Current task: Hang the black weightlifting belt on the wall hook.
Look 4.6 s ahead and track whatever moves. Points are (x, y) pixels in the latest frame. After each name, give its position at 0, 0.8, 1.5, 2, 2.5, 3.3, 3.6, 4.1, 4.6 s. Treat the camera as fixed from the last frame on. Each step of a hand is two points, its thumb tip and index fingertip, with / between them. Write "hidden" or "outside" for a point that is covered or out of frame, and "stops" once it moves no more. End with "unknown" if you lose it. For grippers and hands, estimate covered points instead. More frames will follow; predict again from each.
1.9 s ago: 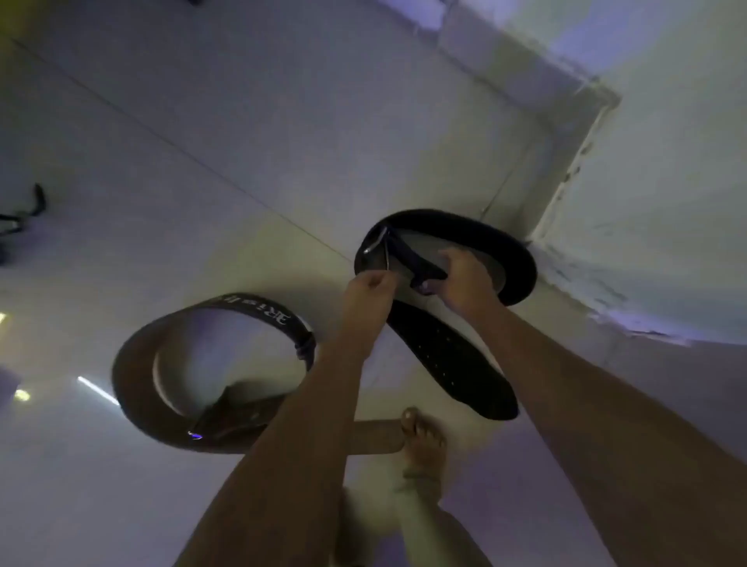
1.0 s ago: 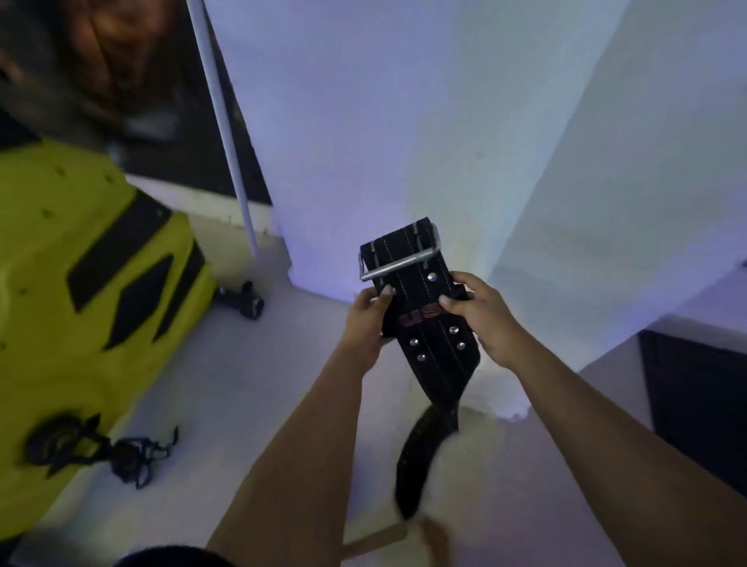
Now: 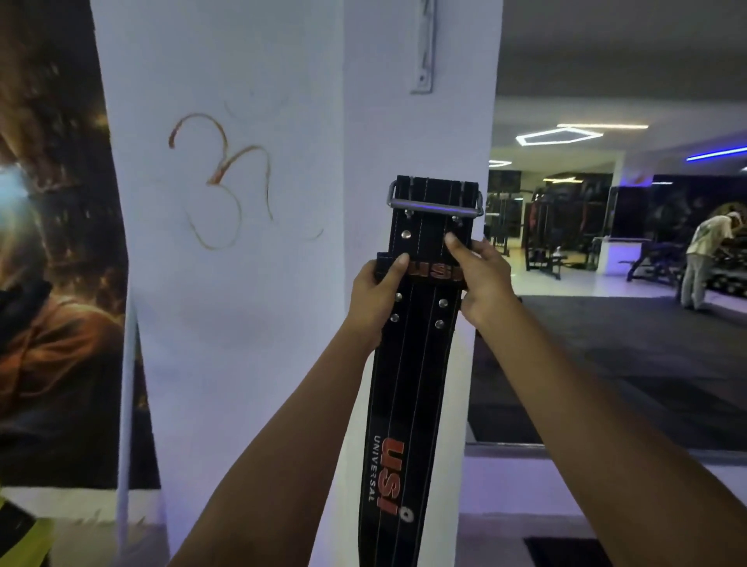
black USI weightlifting belt: (406, 392) (453, 324) (450, 300) (459, 314) (465, 306) (456, 316) (445, 316) (447, 316) (433, 294)
left hand: (404, 255)/(405, 265) (447, 274)/(449, 277) (452, 267)/(452, 262) (451, 165)/(456, 183) (470, 117)/(467, 127) (451, 145)/(444, 155) (447, 160)/(444, 166) (404, 76)/(414, 78) (378, 57)/(387, 64)
right hand: (440, 232)/(448, 240) (472, 150)/(482, 149) (481, 119)/(492, 119) (481, 144)/(490, 141) (476, 269)/(476, 245) (486, 207)/(488, 207) (480, 123)/(483, 130) (457, 151)/(462, 147) (469, 108)/(449, 115)

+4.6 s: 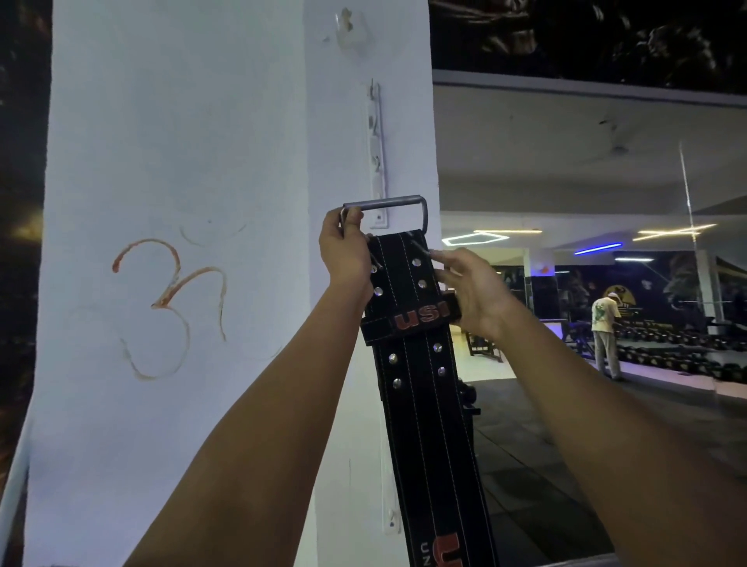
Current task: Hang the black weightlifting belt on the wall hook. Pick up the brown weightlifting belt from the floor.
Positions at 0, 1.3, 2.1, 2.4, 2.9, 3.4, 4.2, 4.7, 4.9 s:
black USI weightlifting belt: (426, 433) (405, 319) (408, 313) stops
left hand: (353, 212)/(362, 217) (360, 199)/(363, 206) (368, 277)/(356, 272) (339, 391)/(334, 388) outside outside unknown
right hand: (437, 253)/(417, 256) (401, 201)/(396, 211) (413, 290)/(417, 287) (382, 400)/(386, 391) outside outside unknown

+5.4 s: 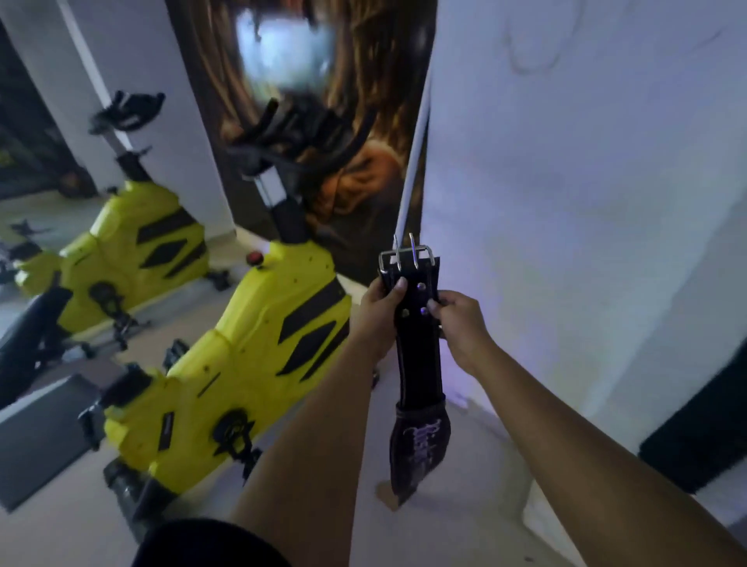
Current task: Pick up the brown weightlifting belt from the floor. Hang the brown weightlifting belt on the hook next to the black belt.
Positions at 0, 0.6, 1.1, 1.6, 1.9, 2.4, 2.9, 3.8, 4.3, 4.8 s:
brown-lined Rishi Fitness belt: (420, 397) (665, 298) outside outside outside outside outside outside outside outside
left hand: (404, 283)/(412, 276) outside outside unknown
right hand: (428, 307)/(413, 301) outside unknown

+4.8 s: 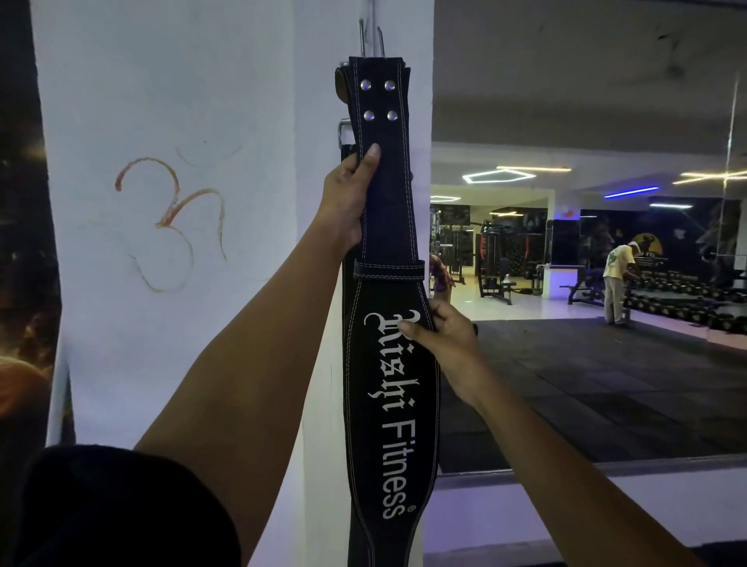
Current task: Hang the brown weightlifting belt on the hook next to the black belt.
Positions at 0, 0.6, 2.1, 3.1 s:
brown-lined Rishi Fitness belt: (391, 333) (376, 359) (372, 342) (377, 237)
left hand: (380, 151)/(388, 163) (377, 199)/(385, 199) (343, 126)/(355, 141) (343, 71)/(345, 90)
right hand: (397, 329)/(403, 305) (389, 213)/(377, 210) (389, 130)/(372, 134) (378, 81)/(380, 81)

